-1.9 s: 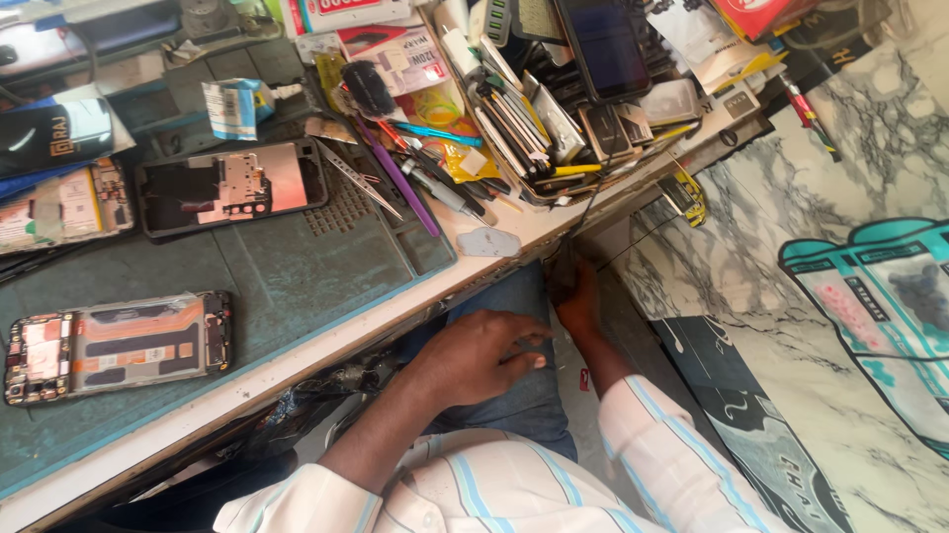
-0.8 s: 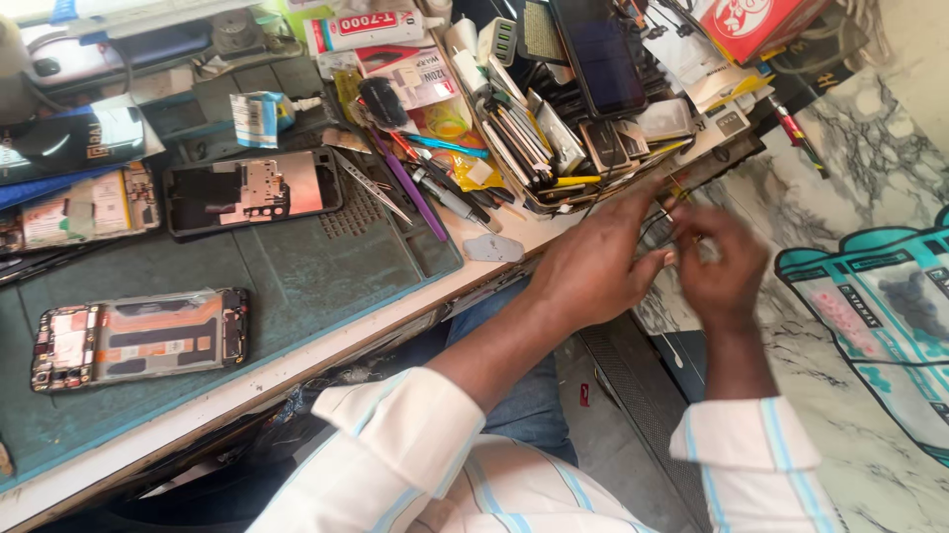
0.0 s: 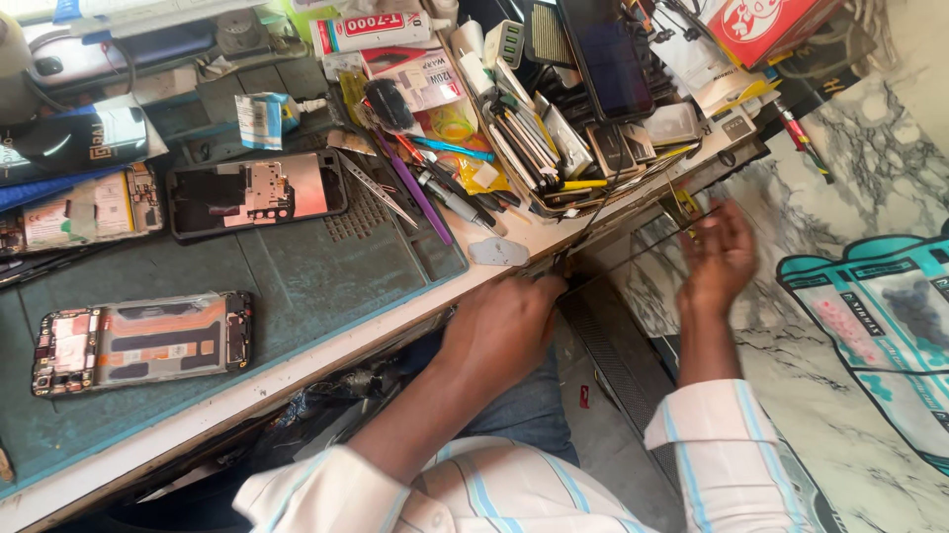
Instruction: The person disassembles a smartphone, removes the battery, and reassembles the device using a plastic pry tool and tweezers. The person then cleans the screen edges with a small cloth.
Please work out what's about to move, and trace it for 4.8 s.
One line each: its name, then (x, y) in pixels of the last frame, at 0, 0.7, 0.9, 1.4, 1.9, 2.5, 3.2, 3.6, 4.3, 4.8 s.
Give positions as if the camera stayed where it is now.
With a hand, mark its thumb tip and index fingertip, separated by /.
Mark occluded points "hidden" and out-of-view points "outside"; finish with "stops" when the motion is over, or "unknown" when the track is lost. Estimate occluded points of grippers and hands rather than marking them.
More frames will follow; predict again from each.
opened smartphone with exposed circuit board and empty battery bay: (142, 343) (142, 343) (142, 343) (142, 343) (142, 343) (142, 343) (159, 347) (165, 334) (176, 337) (177, 338)
thin black cable: (638, 253) (652, 243) (660, 239) (661, 242) (611, 247) hidden hidden hidden hidden hidden
left hand: (546, 313)/(553, 295) (527, 356)/(533, 342) (526, 357)/(529, 348) (531, 383)/(521, 354) (457, 459)/(470, 397) outside (38, 440)/outside (26, 405)/outside (48, 395)/(8, 351) (59, 396)/(7, 349)
right hand: (707, 216)/(724, 201) (675, 205)/(682, 191) (693, 196)/(693, 183) (693, 219)/(707, 188) (671, 231)/(669, 224) (201, 414)/(138, 309) (206, 397)/(127, 287) (210, 389)/(156, 294) (219, 388)/(169, 311) (226, 390)/(180, 322)

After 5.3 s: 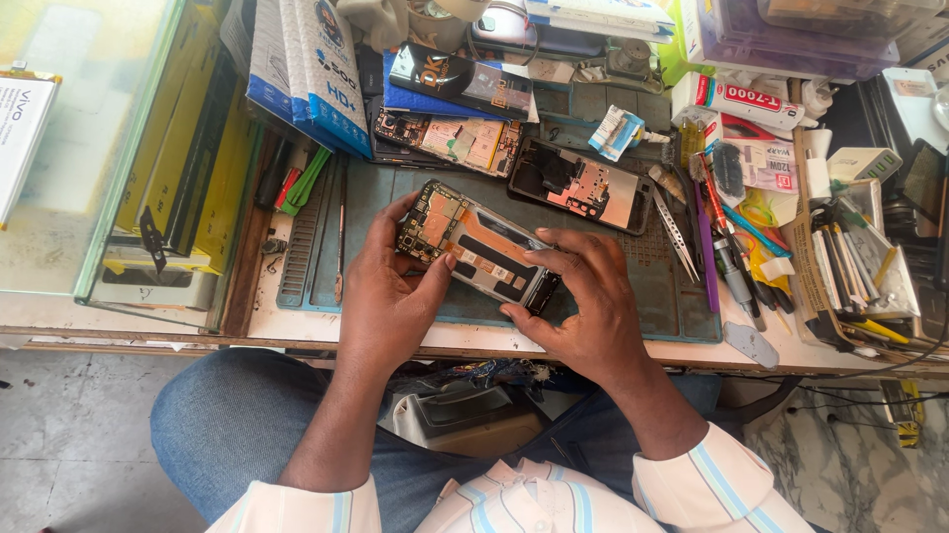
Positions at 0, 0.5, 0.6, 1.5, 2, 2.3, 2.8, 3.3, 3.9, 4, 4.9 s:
left hand: (448, 258)/(414, 195) (436, 248)/(411, 198) (432, 244)/(410, 202) (438, 250)/(411, 186) (437, 248)/(410, 185) (438, 249)/(416, 187) (434, 248)/(419, 187) (413, 205)/(474, 175) (428, 213)/(475, 182) (426, 210)/(474, 182) (398, 203)/(469, 187)
right hand: (508, 311)/(531, 253) (504, 312)/(523, 262) (499, 314)/(517, 267) (453, 265)/(467, 264) (460, 260)/(468, 263) (465, 263)/(473, 254) (453, 283)/(481, 276) (471, 276)/(491, 279) (490, 265)/(501, 283) (496, 261)/(503, 282) (507, 334)/(537, 309)

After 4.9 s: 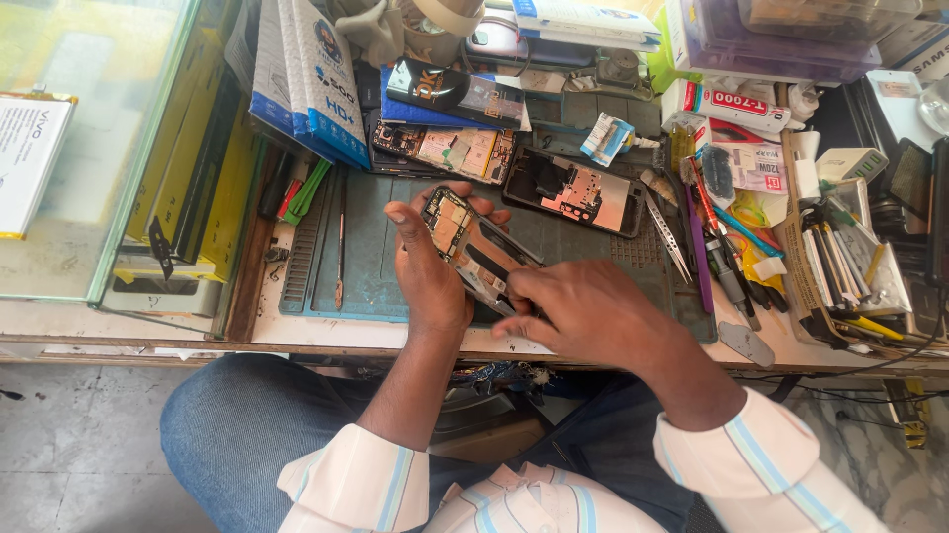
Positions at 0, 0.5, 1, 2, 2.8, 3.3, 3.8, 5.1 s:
left hand: (389, 211)/(461, 194) (411, 207)/(464, 193) (408, 204)/(464, 195) (436, 196)/(468, 196) (420, 198)/(466, 196) (416, 198)/(466, 195) (436, 195)/(470, 196) (454, 192)/(467, 193)
right hand: (500, 336)/(530, 311) (503, 322)/(540, 316) (509, 333)/(541, 316) (515, 318)/(548, 322) (520, 314)/(542, 305) (511, 329)/(535, 311) (512, 309)/(532, 312) (522, 284)/(537, 300)

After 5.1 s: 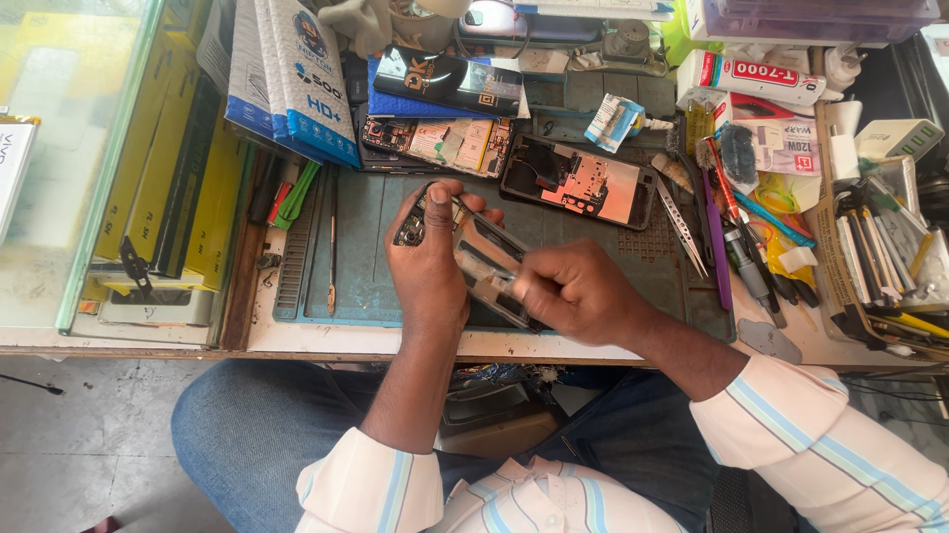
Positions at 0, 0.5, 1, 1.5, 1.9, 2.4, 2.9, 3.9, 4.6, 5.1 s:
left hand: (441, 189)/(460, 188) (416, 191)/(457, 192) (413, 189)/(463, 187) (410, 188)/(460, 184) (405, 190)/(460, 185) (400, 192)/(457, 186) (397, 194)/(457, 186) (398, 197)/(456, 189) (413, 195)/(467, 190) (436, 189)/(474, 187)
right hand: (519, 282)/(537, 297) (526, 271)/(542, 284) (528, 266)/(542, 269) (494, 317)/(518, 281) (463, 295)/(491, 270) (466, 295)/(486, 279) (459, 297)/(467, 265) (466, 287)/(473, 272) (500, 244)/(514, 239) (509, 227)/(511, 228)

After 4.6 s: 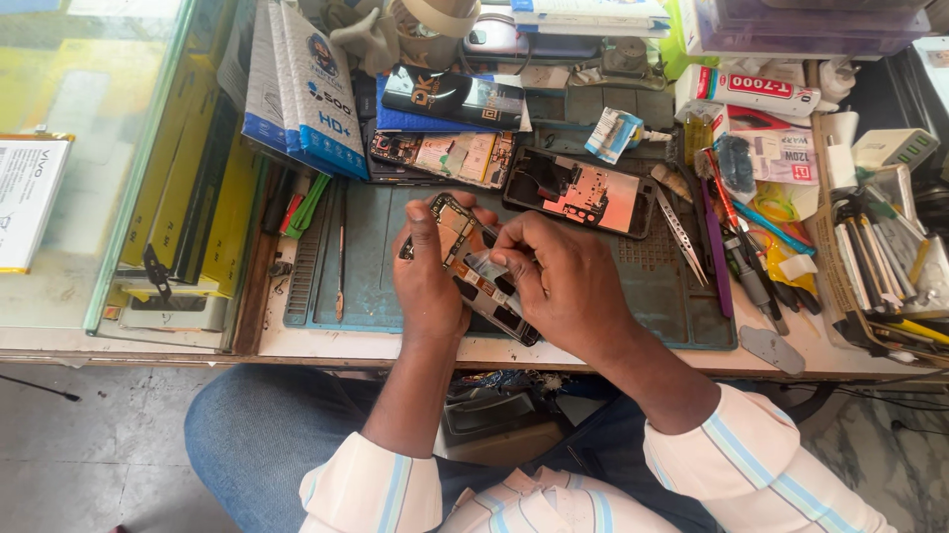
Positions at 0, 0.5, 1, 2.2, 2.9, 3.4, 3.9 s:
left hand: (410, 208)/(463, 202) (432, 203)/(469, 200) (494, 256)/(477, 181) (498, 236)/(482, 194) (495, 229)/(485, 192) (485, 225)/(477, 188) (494, 231)/(484, 191)
right hand: (495, 253)/(508, 248) (504, 237)/(506, 238) (510, 247)/(514, 241) (523, 286)/(552, 288) (529, 276)/(546, 278) (518, 288)/(534, 259) (497, 263)/(512, 256)

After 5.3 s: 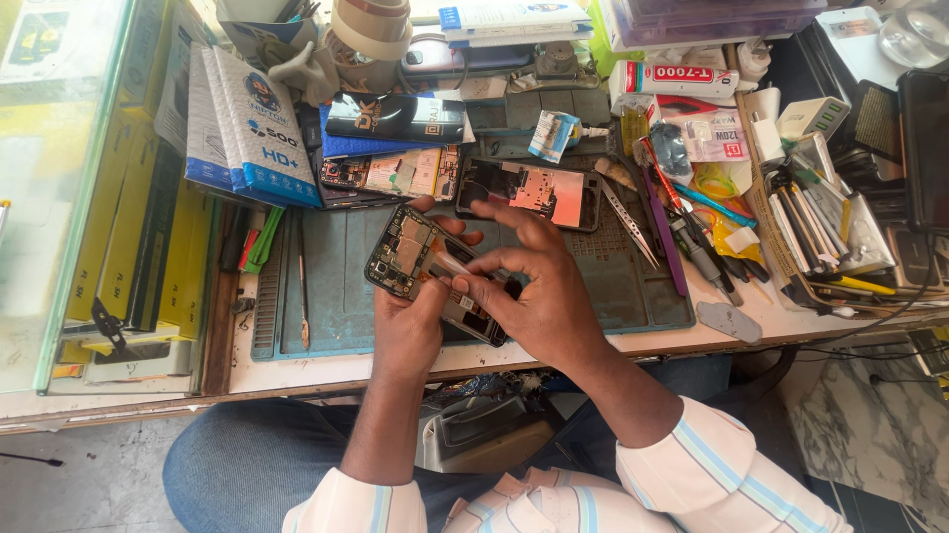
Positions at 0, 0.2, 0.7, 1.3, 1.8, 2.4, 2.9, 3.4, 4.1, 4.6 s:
left hand: (446, 282)/(427, 204) (444, 284)/(424, 205) (453, 263)/(428, 206) (457, 254)/(431, 205) (455, 252)/(430, 206) stops
right hand: (462, 289)/(467, 279) (462, 297)/(464, 282) (466, 273)/(482, 262) (477, 267)/(490, 255) (502, 309)/(521, 292) (491, 314)/(496, 295) (493, 306)/(503, 289) (492, 305)/(507, 291) (499, 289)/(501, 281) (497, 289)/(499, 274)

